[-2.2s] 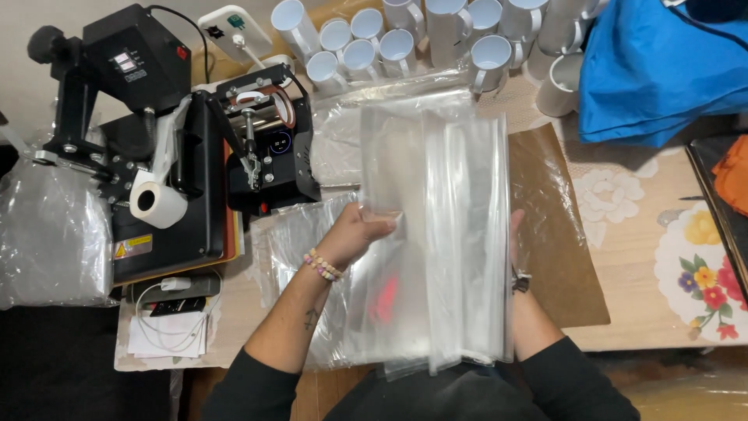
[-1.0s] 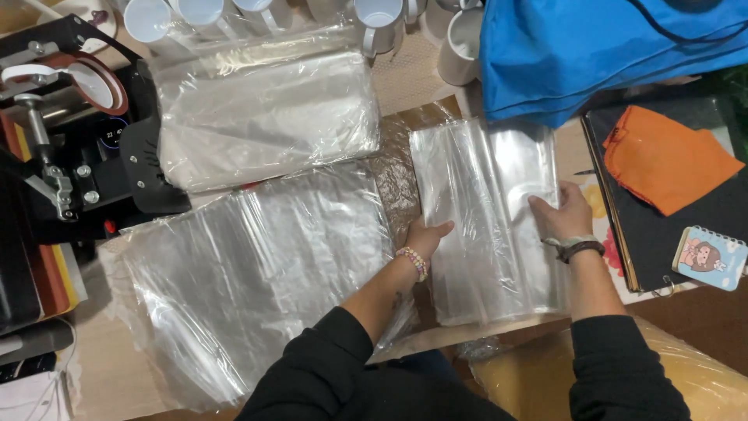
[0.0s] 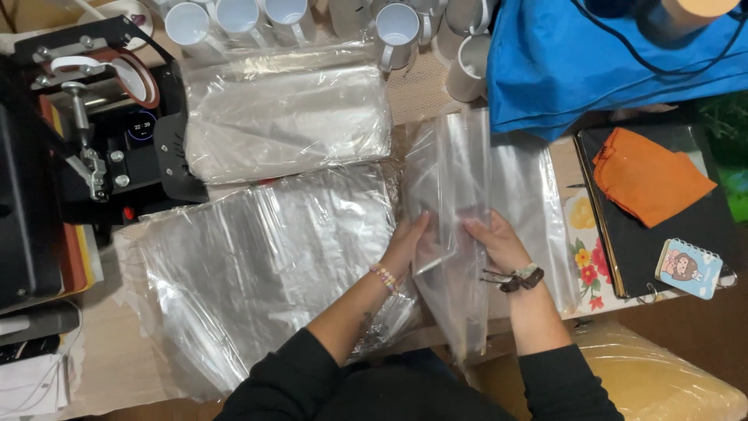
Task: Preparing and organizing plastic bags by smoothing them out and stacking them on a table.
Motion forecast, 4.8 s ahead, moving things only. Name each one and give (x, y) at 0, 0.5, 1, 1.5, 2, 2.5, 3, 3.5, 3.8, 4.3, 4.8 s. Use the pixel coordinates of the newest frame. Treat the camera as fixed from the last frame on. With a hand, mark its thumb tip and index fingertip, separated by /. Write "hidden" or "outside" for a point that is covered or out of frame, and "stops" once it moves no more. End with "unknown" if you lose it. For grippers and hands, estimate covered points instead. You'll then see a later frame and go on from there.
bunch of large clear plastic bags: (450, 234) (279, 261) (258, 292) (220, 316) (259, 298) (241, 303) (256, 293) (267, 285) (292, 274) (290, 279) (286, 280)
left hand: (433, 206)/(425, 214) (254, 255)/(261, 244) (211, 292)/(207, 283) (179, 307)/(218, 276) (266, 306)/(226, 279) (246, 307)/(221, 287) (244, 305)/(237, 282) (173, 309)/(182, 301) (177, 307)/(177, 299) (299, 287)/(279, 260) (322, 252)/(328, 252)
right hand: (466, 219)/(467, 218) (373, 226)/(312, 235) (297, 283)/(308, 262) (220, 285)/(244, 272) (258, 277)/(258, 277) (225, 288)/(232, 294) (243, 290)/(253, 284) (341, 243)/(345, 239) (393, 240)/(398, 235) (377, 249)/(382, 250) (328, 269)/(349, 269)

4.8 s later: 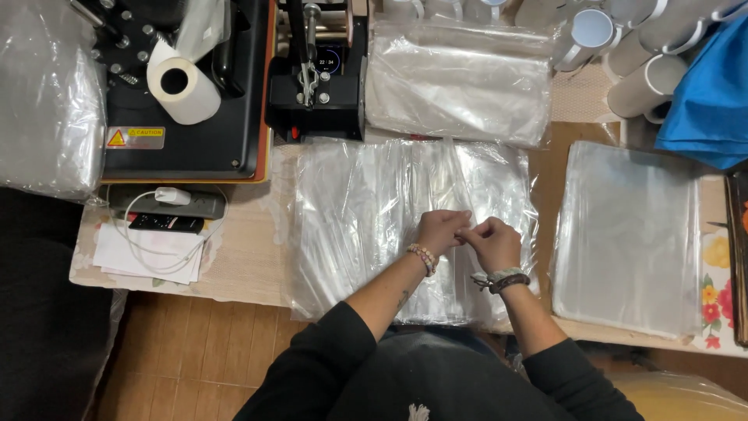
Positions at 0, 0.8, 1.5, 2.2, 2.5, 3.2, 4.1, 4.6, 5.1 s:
left hand: (469, 212)/(465, 216) (304, 201)/(305, 200) (423, 215)/(420, 210) (444, 205)/(450, 208) (364, 191)/(368, 195) (320, 207)/(297, 187) (384, 208)/(389, 188) (436, 263)/(427, 217) (464, 230)/(453, 216)
right hand: (458, 232)/(475, 238) (520, 226)/(530, 223) (503, 219)/(507, 219) (474, 219)/(483, 222) (517, 219)/(519, 222) (535, 213)/(540, 221) (535, 222)/(534, 226) (533, 229)/(537, 229) (456, 240)/(459, 232)

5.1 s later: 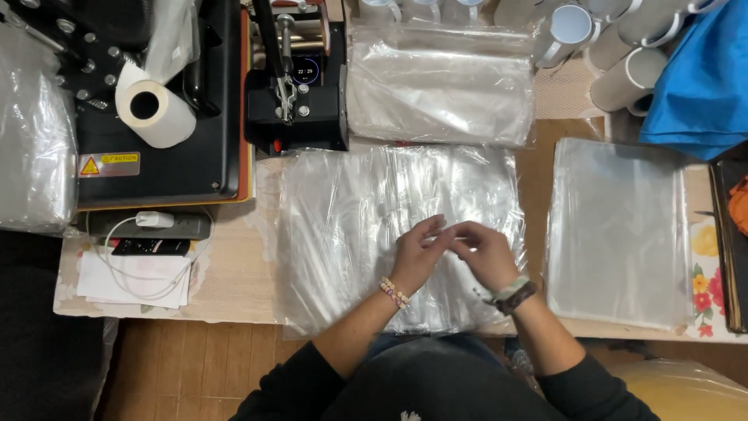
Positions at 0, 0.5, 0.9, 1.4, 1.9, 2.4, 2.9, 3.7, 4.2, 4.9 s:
stack of small clear plastic bags: (618, 233) (618, 233) (618, 233) (618, 233) (618, 233) (618, 233) (618, 233) (618, 233) (618, 233) (598, 231)
left hand: (455, 231)/(443, 217) (355, 213)/(354, 208) (303, 220)/(304, 214) (419, 259)/(420, 224) (374, 264)/(353, 225) (399, 217)/(398, 188) (407, 216)/(391, 183) (391, 293)/(388, 247) (386, 308)/(382, 256) (546, 225)/(528, 218)
right hand: (447, 242)/(450, 233) (444, 244)/(447, 216) (445, 265)/(457, 226) (414, 243)/(410, 214) (458, 241)/(480, 210) (391, 216)/(402, 182) (416, 191)/(431, 161) (461, 207)/(483, 177) (435, 269)/(448, 235) (661, 258)/(672, 258)

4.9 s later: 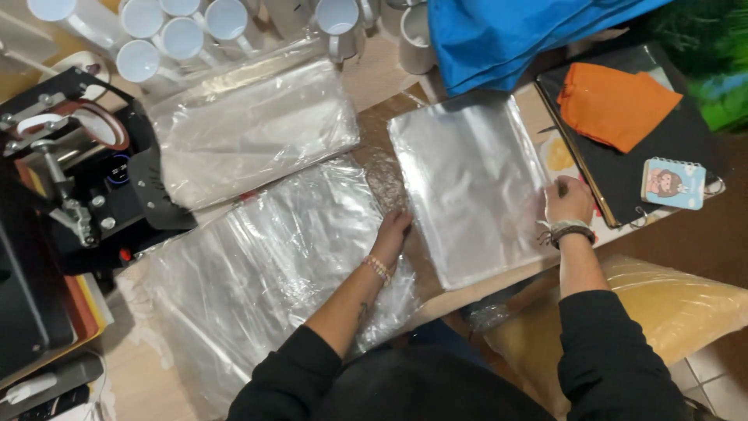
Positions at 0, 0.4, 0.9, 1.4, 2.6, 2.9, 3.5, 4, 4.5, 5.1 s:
stack of small clear plastic bags: (470, 189) (475, 191) (474, 198) (477, 194) (524, 166) (524, 173) stops
left hand: (414, 210)/(405, 205) (435, 209)/(422, 196) (407, 213)/(401, 207) (412, 208)/(408, 202) (454, 229)/(445, 210) (321, 310)/(290, 285) (279, 334)/(258, 303) (207, 351)/(184, 330) (315, 308)/(293, 275) (267, 315)/(235, 294)
right hand: (547, 182)/(558, 177) (527, 180)/(535, 192) (533, 171)/(538, 171) (536, 170)/(532, 176) (569, 144)/(580, 128) (402, 269)/(389, 246) (376, 285)/(367, 244) (375, 261)/(380, 221) (336, 287)/(332, 253) (368, 251)/(373, 217)

